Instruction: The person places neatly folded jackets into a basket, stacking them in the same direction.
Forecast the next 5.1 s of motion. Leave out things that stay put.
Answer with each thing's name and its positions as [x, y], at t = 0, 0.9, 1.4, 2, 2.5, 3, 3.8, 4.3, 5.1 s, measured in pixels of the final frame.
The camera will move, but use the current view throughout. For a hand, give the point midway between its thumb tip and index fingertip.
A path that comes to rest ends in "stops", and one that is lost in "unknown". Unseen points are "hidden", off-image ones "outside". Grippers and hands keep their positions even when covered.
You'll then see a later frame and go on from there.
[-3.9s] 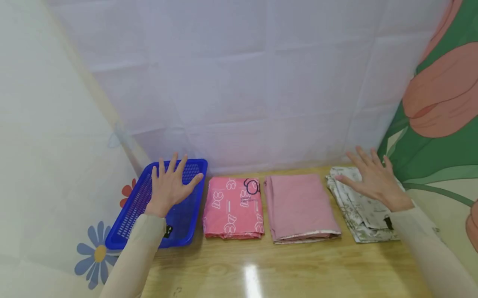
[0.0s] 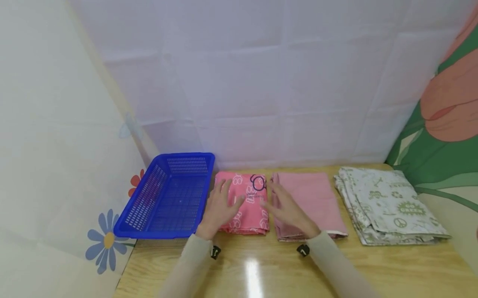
bright pink folded jacket with white lettering: [240, 203] [240, 203] [240, 203] [240, 203] [242, 204] [243, 204] [246, 197] [245, 192] [230, 187]
left hand: [230, 187] [221, 191] [220, 193] [219, 192] [220, 193] [224, 191] [226, 187] [224, 186] [205, 180]
right hand: [255, 191] [250, 197] [245, 201] [244, 200] [245, 201] [246, 201] [252, 193] [253, 188] [239, 177]

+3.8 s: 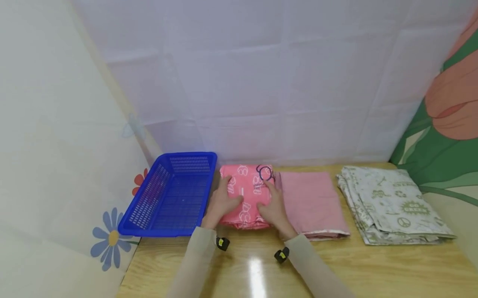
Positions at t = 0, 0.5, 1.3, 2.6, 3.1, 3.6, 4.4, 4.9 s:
bright pink folded jacket with white lettering: [247, 196] [246, 191] [231, 186] [191, 188] [178, 187] [171, 190] [170, 196] [174, 201]
left hand: [227, 186] [226, 185] [207, 179] [167, 178] [156, 178] [151, 180] [146, 183] [148, 178]
right hand: [253, 193] [254, 187] [240, 176] [201, 182] [190, 182] [183, 184] [180, 190] [176, 189]

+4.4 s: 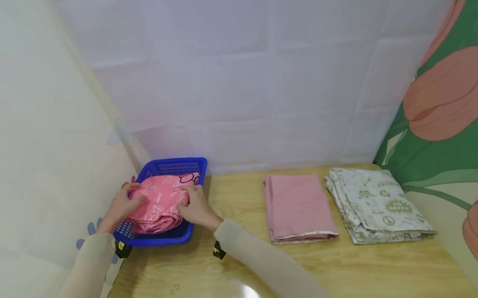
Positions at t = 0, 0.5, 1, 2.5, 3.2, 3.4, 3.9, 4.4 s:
left hand: [134, 190] [136, 185] [148, 183] [187, 185] [205, 187] [212, 187] [232, 190] [247, 193]
right hand: [170, 196] [165, 196] [178, 193] [238, 179] [266, 180] [273, 180] [288, 183] [301, 185]

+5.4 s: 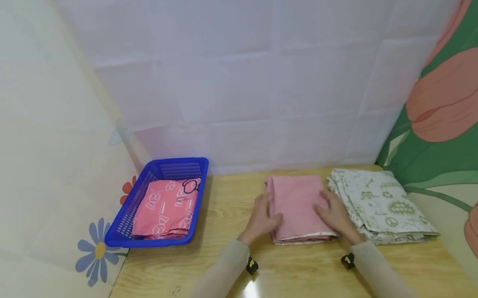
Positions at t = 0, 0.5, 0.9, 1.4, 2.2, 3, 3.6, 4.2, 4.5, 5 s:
plain light pink folded jacket: [300, 208] [301, 208] [301, 209] [300, 208] [290, 201] [261, 192] [242, 190] [225, 185] [213, 181] [190, 182]
left hand: [269, 203] [272, 203] [276, 201] [277, 202] [263, 193] [235, 183] [215, 181] [197, 176] [184, 173] [162, 172]
right hand: [310, 197] [311, 198] [311, 197] [312, 196] [303, 190] [276, 182] [259, 180] [241, 175] [229, 171] [206, 170]

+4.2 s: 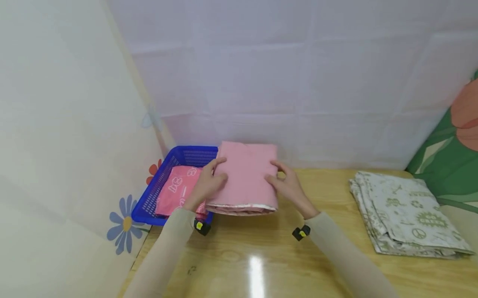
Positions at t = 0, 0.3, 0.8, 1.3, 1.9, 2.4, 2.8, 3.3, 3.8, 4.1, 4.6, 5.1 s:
plain light pink folded jacket: [244, 177] [233, 172] [211, 171] [197, 172] [186, 177] [184, 179] [188, 183] stops
left hand: [217, 166] [206, 162] [185, 159] [171, 160] [159, 163] [158, 166] [159, 165] [168, 165] [182, 166] [191, 165] [211, 166] [225, 163]
right hand: [260, 169] [249, 164] [226, 161] [211, 162] [199, 169] [196, 173] [202, 175] [206, 173] [218, 175] [231, 171] [254, 168] [273, 165]

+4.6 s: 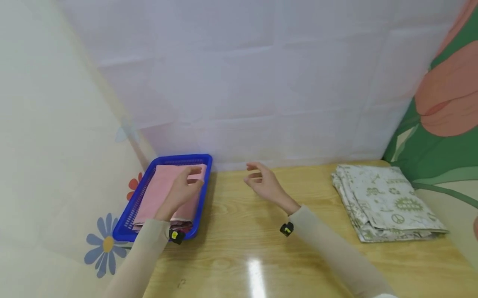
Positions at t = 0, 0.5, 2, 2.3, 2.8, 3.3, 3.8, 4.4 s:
left hand: [193, 174] [208, 170] [263, 168] [274, 171] [298, 184] [319, 189] [335, 194] [346, 198]
right hand: [237, 172] [255, 168] [320, 163] [336, 166] [354, 169] [372, 172] [388, 178] [395, 185]

